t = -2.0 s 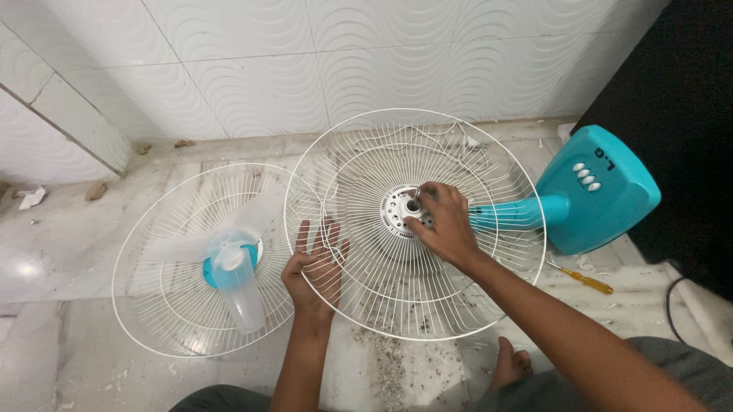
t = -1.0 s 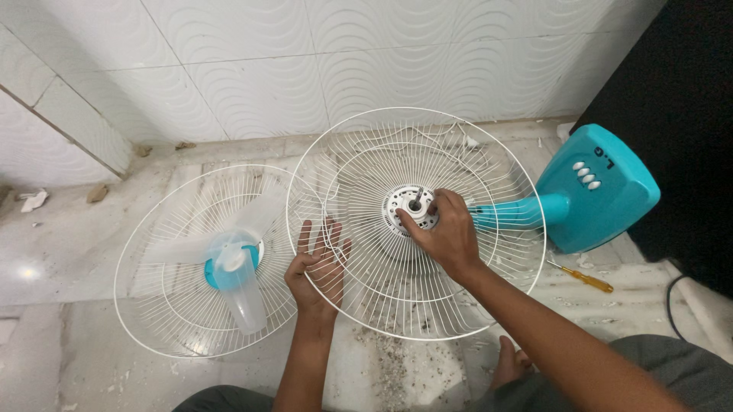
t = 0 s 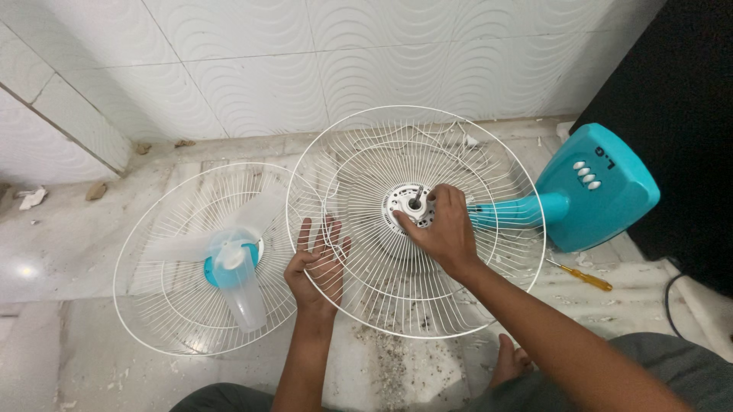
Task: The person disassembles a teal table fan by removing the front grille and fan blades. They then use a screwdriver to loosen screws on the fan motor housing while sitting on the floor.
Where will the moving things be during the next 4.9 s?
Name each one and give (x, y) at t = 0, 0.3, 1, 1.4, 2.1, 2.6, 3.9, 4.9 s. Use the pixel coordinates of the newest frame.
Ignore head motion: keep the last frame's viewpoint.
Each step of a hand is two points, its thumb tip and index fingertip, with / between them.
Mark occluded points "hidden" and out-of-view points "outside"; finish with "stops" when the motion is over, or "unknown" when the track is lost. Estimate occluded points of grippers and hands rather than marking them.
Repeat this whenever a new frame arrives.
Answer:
right hand: (396, 217)/(430, 200) (396, 219)/(429, 197) (398, 224)/(418, 186) (394, 228)/(408, 195) (400, 214)/(433, 203) (402, 220)/(433, 202) (391, 233)/(405, 198) (396, 225)/(428, 197)

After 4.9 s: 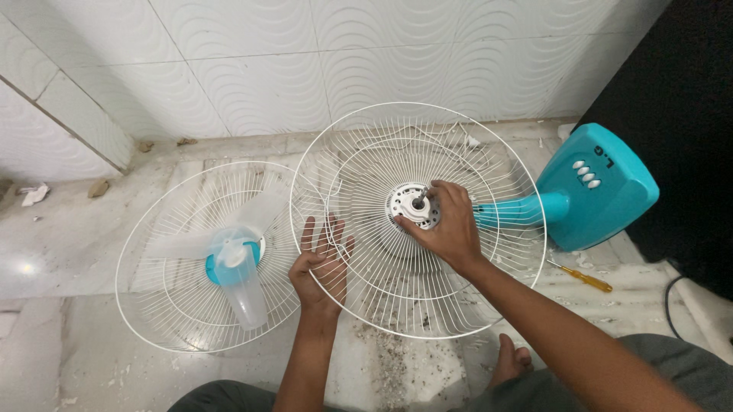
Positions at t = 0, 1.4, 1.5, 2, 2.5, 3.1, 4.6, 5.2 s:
right hand: (398, 224)/(430, 196) (403, 216)/(431, 197) (402, 219)/(430, 198) (394, 231)/(414, 197) (396, 228)/(418, 189) (400, 219)/(430, 197) (401, 216)/(429, 195) (396, 224)/(420, 193)

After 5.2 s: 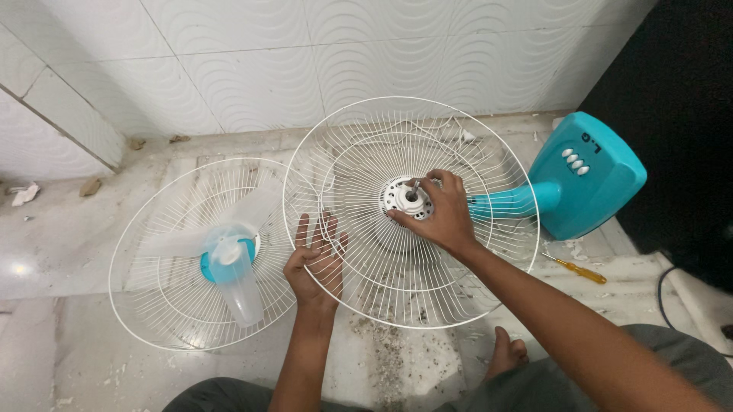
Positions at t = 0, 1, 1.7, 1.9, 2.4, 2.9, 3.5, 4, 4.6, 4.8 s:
right hand: (391, 219)/(415, 188) (395, 209)/(424, 191) (393, 219)/(418, 189) (391, 221)/(411, 189) (396, 212)/(428, 186) (392, 217)/(423, 183) (389, 224)/(411, 187) (394, 212)/(429, 180) (391, 218)/(419, 189) (389, 222)/(411, 189)

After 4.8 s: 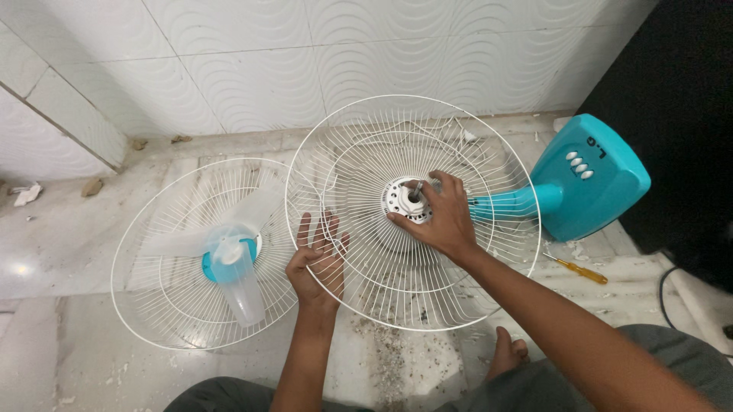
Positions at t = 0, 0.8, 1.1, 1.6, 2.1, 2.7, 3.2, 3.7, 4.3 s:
right hand: (390, 221)/(412, 189) (396, 212)/(430, 181) (406, 214)/(426, 182) (412, 215)/(413, 186) (397, 213)/(424, 187) (413, 216)/(415, 187) (395, 216)/(428, 184) (403, 215)/(424, 185) (414, 216)/(413, 188)

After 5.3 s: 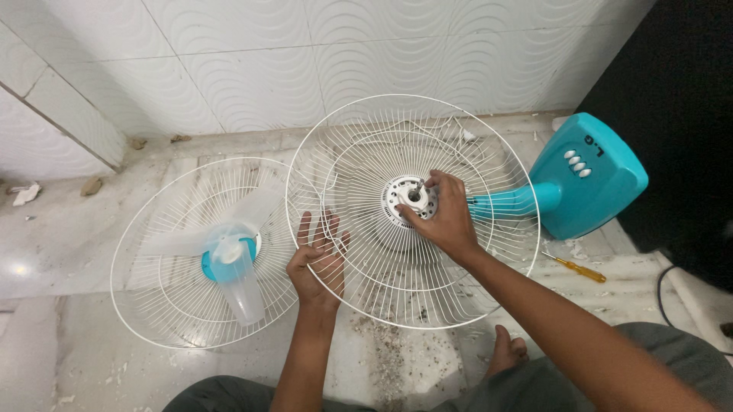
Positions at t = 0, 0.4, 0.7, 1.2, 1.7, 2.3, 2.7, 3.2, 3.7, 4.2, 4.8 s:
right hand: (399, 212)/(429, 175) (410, 216)/(421, 185) (414, 215)/(414, 188) (397, 212)/(432, 176) (406, 212)/(427, 188) (416, 215)/(421, 184) (397, 213)/(427, 191) (410, 215)/(422, 185) (415, 213)/(416, 182) (397, 210)/(428, 189) (409, 218)/(421, 184)

